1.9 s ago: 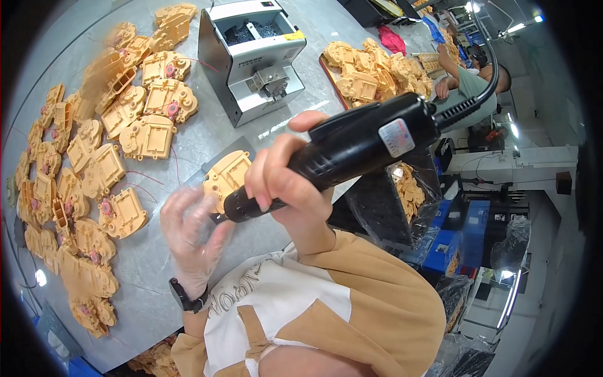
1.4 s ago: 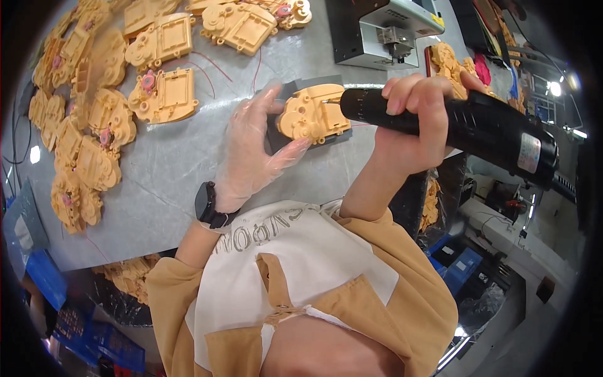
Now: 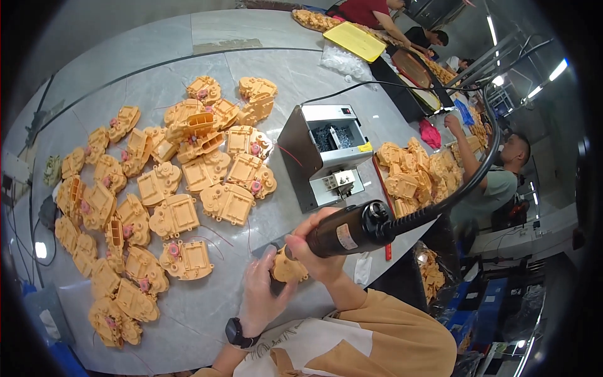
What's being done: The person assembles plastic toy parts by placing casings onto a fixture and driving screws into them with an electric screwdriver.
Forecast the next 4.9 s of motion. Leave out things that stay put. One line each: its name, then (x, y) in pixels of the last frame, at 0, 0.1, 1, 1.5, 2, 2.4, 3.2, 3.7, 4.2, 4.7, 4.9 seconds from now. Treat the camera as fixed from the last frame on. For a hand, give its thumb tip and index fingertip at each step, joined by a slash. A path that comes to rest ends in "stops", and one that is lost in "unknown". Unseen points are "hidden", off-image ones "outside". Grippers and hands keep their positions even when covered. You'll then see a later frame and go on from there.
black electric screwdriver: (341, 233) (340, 232) (403, 231) (410, 242) (408, 243) (396, 238) (408, 247) (406, 246) (417, 236) (423, 190) (406, 166)
orange plastic toy casing: (289, 267) (288, 266) outside hidden hidden hidden hidden hidden hidden hidden hidden
orange plastic toy casing: (186, 259) (186, 259) (186, 259) (202, 248) (309, 261) (317, 275) (308, 244) (304, 247) (308, 251) stops
left hand: (292, 283)/(272, 252) (292, 281)/(272, 251) outside (197, 268)/(191, 225) (284, 262)/(282, 236) (317, 289)/(318, 257) (297, 246)/(303, 223) (305, 257)/(298, 219) (305, 279)/(303, 235) (314, 269)/(299, 227) (305, 278)/(284, 240)
right hand: (285, 239)/(306, 224) (284, 241)/(311, 217) (407, 222)/(407, 208) (410, 231)/(412, 210) (413, 232)/(419, 208) (395, 228)/(404, 206) (416, 236)/(423, 216) (410, 235)/(418, 213) (419, 227)/(429, 203) (407, 171)/(417, 162) (387, 152)/(403, 138)

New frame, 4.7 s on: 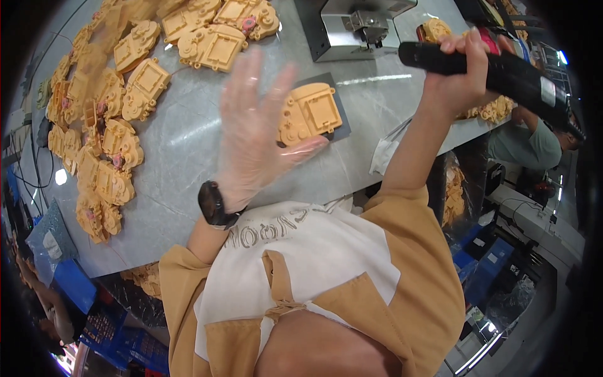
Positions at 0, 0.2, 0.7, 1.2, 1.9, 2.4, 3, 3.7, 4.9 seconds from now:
black electric screwdriver: (488, 72) (467, 28) (478, 70) (475, 62) (474, 51) (460, 75) (439, 125) (439, 126) (454, 33)
left hand: (318, 137)/(297, 70) (303, 148)/(273, 87) (300, 154)/(285, 98) unknown
right hand: (468, 35)/(483, 32) outside (445, 27)/(480, 31) (439, 20)/(474, 18) (439, 12)/(473, 13) (416, 47)/(448, 26) (391, 105)/(427, 67) (375, 104)/(416, 75) outside

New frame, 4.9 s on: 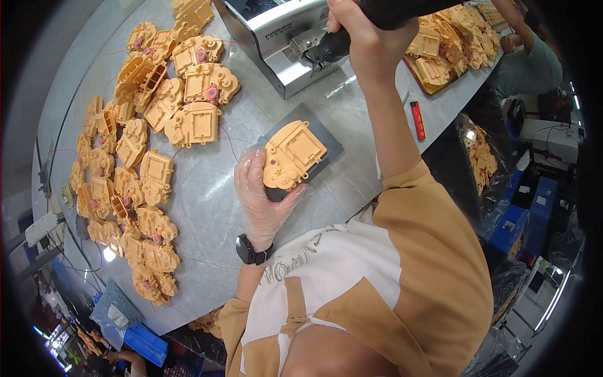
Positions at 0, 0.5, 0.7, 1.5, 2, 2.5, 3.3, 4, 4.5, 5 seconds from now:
black electric screwdriver: (377, 17) (383, 17) (431, 108) (340, 182) (330, 206) (412, 23) (337, 139) (272, 114) (318, 124) (438, 153)
orange plastic toy casing: hidden (293, 154) (292, 155) (291, 155) (291, 149) (294, 153) (290, 156) (289, 157) (286, 159) (249, 202)
right hand: outside (336, 20)/outside (387, 97)/(407, 38) (297, 177)/(293, 128) (281, 198)/(277, 182) (358, 4)/outside (296, 134)/(293, 58) (228, 139)/(237, 92) (267, 126)/(275, 79) (459, 137)/(468, 93)

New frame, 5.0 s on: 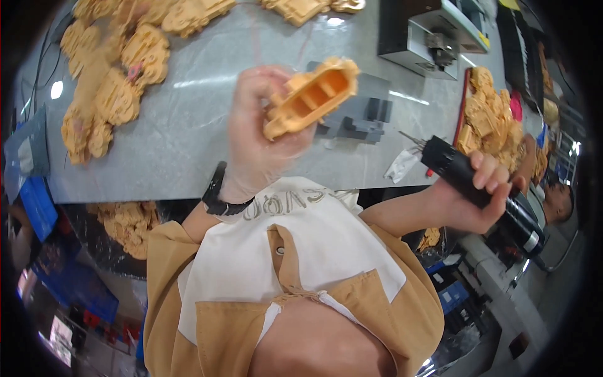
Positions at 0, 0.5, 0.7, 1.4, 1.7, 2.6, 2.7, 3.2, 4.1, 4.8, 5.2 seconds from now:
black electric screwdriver: (483, 193) (477, 160) (477, 152) (474, 169) (472, 167) (475, 186) (472, 184) (484, 171) (487, 162) (478, 123) (465, 136)
orange plastic toy casing: (311, 98) (136, 153) (105, 226) hidden hidden hidden hidden hidden hidden hidden hidden
orange plastic toy casing: (117, 99) (117, 99) (117, 99) (173, 88) (214, 76) (376, 106) (376, 104) (378, 108) (352, 85) (351, 80) (343, 93)
left hand: (322, 121)/(294, 93) (143, 168)/(122, 174) (105, 236)/(108, 215) (173, 117)/(164, 70) (229, 124)/(240, 87) (347, 123)/(398, 119) (349, 131)/(401, 123) (349, 129)/(400, 114) (333, 120)/(349, 60) (336, 116)/(350, 58) (326, 130)/(338, 72)
right hand: (505, 195)/(525, 178) (497, 148)/(496, 142) (495, 141)/(500, 126) (486, 158)/(497, 141) (483, 157)/(495, 138) (486, 177)/(500, 159) (484, 175)/(498, 158) (496, 162)/(508, 149) (477, 142)/(518, 119) (440, 89)/(485, 71) (405, 103)/(448, 96)

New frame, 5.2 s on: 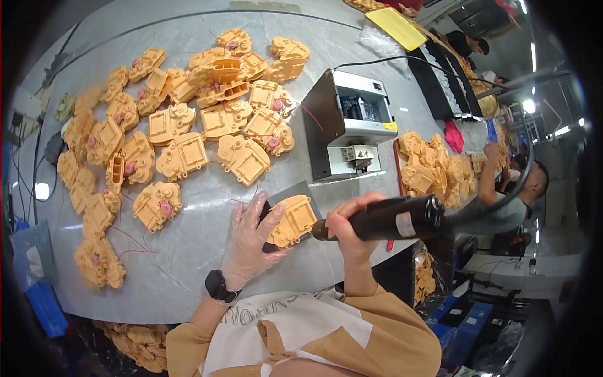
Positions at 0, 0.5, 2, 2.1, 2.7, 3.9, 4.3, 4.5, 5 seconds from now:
black electric screwdriver: (382, 220) (430, 155) (414, 139) (409, 149) (352, 252) (322, 242) (415, 204) (434, 165) (381, 244)
left hand: (288, 250)/(282, 207) (288, 239)/(282, 195) (289, 244)/(283, 201) (289, 242)/(283, 200) (287, 242)/(285, 201) (291, 241)/(271, 196) (288, 242)/(282, 205) (285, 242)/(282, 205) (289, 240)/(274, 200)
right hand: (330, 219)/(360, 197) (406, 132)/(431, 123) (389, 127)/(407, 116) (387, 142)/(404, 131) (325, 244)/(352, 207) (307, 239)/(318, 208) (410, 189)/(416, 183) (414, 140)/(432, 134) (361, 235)/(404, 192)

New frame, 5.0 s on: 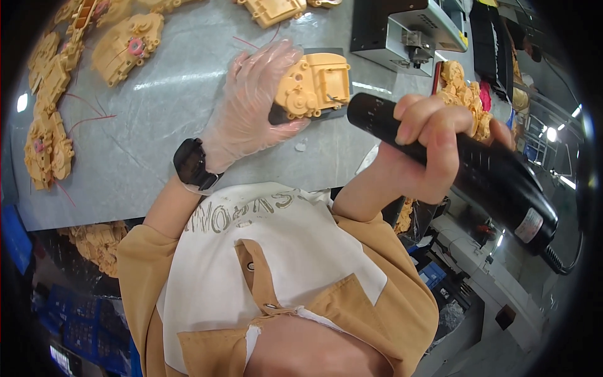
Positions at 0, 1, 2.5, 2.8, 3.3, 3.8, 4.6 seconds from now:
black electric screwdriver: (462, 162) (433, 47) (431, 48) (423, 24) (433, 40) (483, 177) (457, 156)
orange plastic toy casing: (314, 85) (310, 85) (313, 87) (309, 88) (312, 89) (297, 91) (266, 154)
left hand: (300, 117)/(301, 55) (301, 123)/(297, 55) (303, 117)/(300, 57) (303, 117)/(295, 57) (312, 109)/(299, 54) (294, 110)/(268, 53) (258, 171)/(232, 159)
right hand: (449, 138)/(501, 114) (391, 9)/outside (362, 10)/outside outside (347, 12)/outside (507, 181)/(521, 168) (481, 149)/(492, 130)

